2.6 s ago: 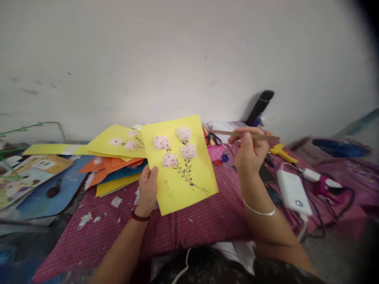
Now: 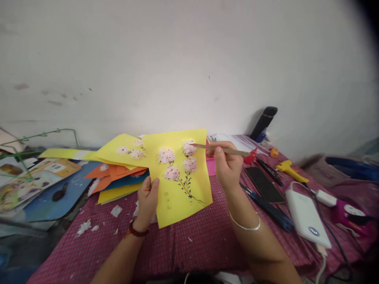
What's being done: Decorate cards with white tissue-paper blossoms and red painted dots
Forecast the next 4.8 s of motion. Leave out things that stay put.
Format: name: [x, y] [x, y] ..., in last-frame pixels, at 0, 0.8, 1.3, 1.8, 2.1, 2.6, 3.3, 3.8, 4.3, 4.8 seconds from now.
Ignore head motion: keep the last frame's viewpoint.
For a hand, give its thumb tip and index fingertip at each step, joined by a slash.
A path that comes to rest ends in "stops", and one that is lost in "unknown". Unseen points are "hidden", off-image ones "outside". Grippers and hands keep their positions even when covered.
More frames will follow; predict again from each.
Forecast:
yellow card with four tissue blossoms: [179, 175] [181, 175] [183, 176] [170, 173] [174, 181] [185, 187] [184, 182] [185, 180] [183, 179] [171, 171]
thin wooden paint stick: [221, 150] [196, 165] [190, 164] [243, 164] [237, 170] [238, 160] [198, 158] [202, 157] [231, 152] [239, 167]
left hand: [159, 179]/[160, 176] [161, 181]/[163, 178] [161, 181]/[163, 178] [156, 175]/[155, 171] [161, 178]/[159, 173] [168, 180]/[169, 178] [164, 178]/[165, 181] [162, 179]/[164, 186] [160, 177]/[162, 179] [155, 173]/[155, 173]
right hand: [215, 147]/[209, 147] [191, 165]/[183, 164] [188, 164]/[179, 163] [241, 160]/[237, 164] [233, 168]/[231, 173] [237, 158]/[232, 157] [198, 155]/[191, 158] [199, 155]/[193, 158] [229, 147]/[222, 150] [237, 165]/[234, 169]

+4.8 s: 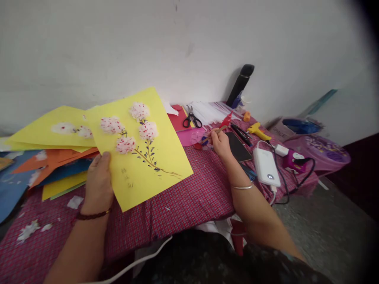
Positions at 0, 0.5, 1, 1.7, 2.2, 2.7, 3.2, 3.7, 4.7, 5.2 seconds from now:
yellow card with four tissue blossoms: [139, 148] [148, 150] [151, 154] [156, 159] [158, 157] [161, 160] [161, 161] [165, 163] [156, 160] [158, 163]
thin wooden paint stick: [214, 133] [216, 134] [223, 133] [204, 121] [174, 143] [172, 145] [178, 149] [177, 148] [215, 129] [186, 152]
left hand: [115, 152]/[116, 152] [119, 153]/[118, 148] [126, 157]/[125, 154] [132, 156]/[132, 152] [132, 156]/[132, 153] [132, 158]/[133, 155] [132, 158]/[134, 155] [136, 160]/[137, 157] [130, 157]/[129, 152] [131, 158]/[131, 158]
right hand: [212, 131]/[209, 136] [216, 131]/[212, 135] [222, 129]/[220, 131] [210, 116]/[203, 122] [175, 143]/[168, 140] [171, 146]/[164, 143] [177, 149]/[170, 145] [175, 149]/[168, 147] [212, 130]/[209, 134] [186, 150]/[180, 150]

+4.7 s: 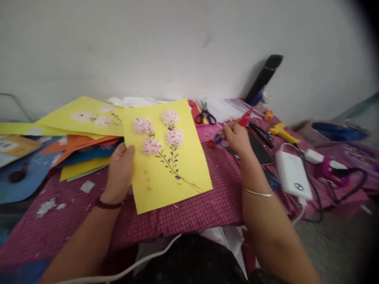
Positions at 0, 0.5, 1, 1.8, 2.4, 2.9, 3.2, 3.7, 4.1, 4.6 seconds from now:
yellow card with four tissue blossoms: [165, 153] [166, 155] [168, 158] [168, 160] [155, 148] [160, 148] [164, 151] [168, 152] stops
thin wooden paint stick: [231, 125] [197, 145] [186, 152] [183, 155] [229, 126] [218, 134] [208, 142] [187, 154] [192, 151] [199, 148]
left hand: [138, 146]/[137, 142] [139, 148]/[139, 148] [143, 150]/[144, 150] [147, 154]/[150, 153] [135, 145]/[132, 143] [132, 144]/[130, 143] [137, 147]/[136, 145] [140, 149]/[139, 147] stops
right hand: [227, 126]/[223, 131] [198, 142]/[191, 142] [186, 154]/[177, 149] [182, 156]/[174, 155] [229, 121]/[225, 126] unknown

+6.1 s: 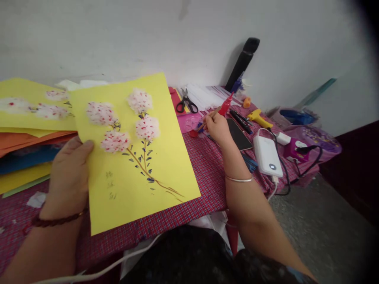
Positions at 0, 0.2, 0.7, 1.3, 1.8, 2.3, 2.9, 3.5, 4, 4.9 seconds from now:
yellow card with four tissue blossoms: hidden [143, 147] [142, 151] [140, 147] [138, 151] [138, 153] [140, 152] [145, 157] [145, 157] [146, 163]
thin wooden paint stick: [212, 118] [226, 107] [196, 127] [193, 126] [199, 123] [200, 124] [197, 125] [201, 124] [203, 122] [218, 114]
right hand: [208, 115]/[206, 121] [222, 103]/[216, 109] [194, 121]/[185, 128] [189, 121]/[182, 128] [196, 115]/[190, 125] [195, 117]/[189, 126] [194, 118]/[186, 126] [198, 116]/[191, 126] [203, 112]/[195, 122] [214, 105]/[211, 113]

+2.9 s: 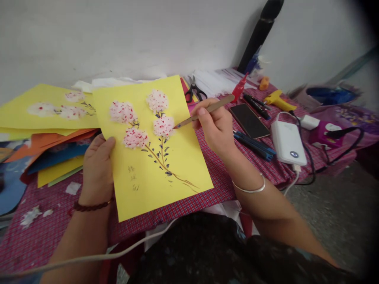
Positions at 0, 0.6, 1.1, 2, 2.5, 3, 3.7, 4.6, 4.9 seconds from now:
yellow card with four tissue blossoms: [150, 145] [154, 149] [155, 150] [156, 155] [155, 151] [156, 152] [156, 150] [159, 154] [159, 154]
thin wooden paint stick: [204, 113] [208, 112] [210, 109] [227, 99] [195, 119] [190, 124] [190, 124] [177, 136] [181, 132]
left hand: [118, 140]/[116, 134] [122, 141]/[118, 136] [122, 140]/[119, 137] [131, 141]/[128, 135] [125, 139]/[125, 134] [128, 138]/[127, 135] [127, 139]/[127, 136] [132, 141]/[134, 137] [133, 142]/[135, 138]
right hand: [200, 105]/[193, 116] [205, 103]/[197, 115] [210, 98]/[202, 111] [223, 90]/[220, 100] [189, 116]/[186, 124] [183, 121]/[180, 128] [184, 121]/[182, 127] [172, 135]/[173, 138] [175, 133]/[176, 138]

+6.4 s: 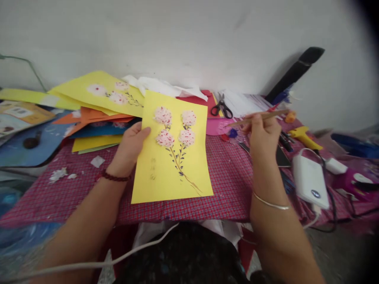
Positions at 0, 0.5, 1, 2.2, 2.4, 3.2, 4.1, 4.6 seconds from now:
yellow card with four tissue blossoms: [174, 145] [181, 144] [184, 141] [169, 139] [171, 140] [180, 144] stops
thin wooden paint stick: [258, 118] [211, 139] [223, 136] [266, 119] [254, 123] [221, 140] [204, 147] [209, 148]
left hand: [154, 130]/[153, 126] [161, 133]/[161, 132] [158, 130]/[158, 124] [152, 126]/[154, 122] unknown
right hand: [251, 114]/[244, 119] [209, 139]/[201, 139] [222, 134]/[212, 134] [262, 112]/[256, 120] [248, 119]/[243, 125] [217, 138]/[208, 139] [204, 150]/[195, 146] [203, 151]/[193, 147]

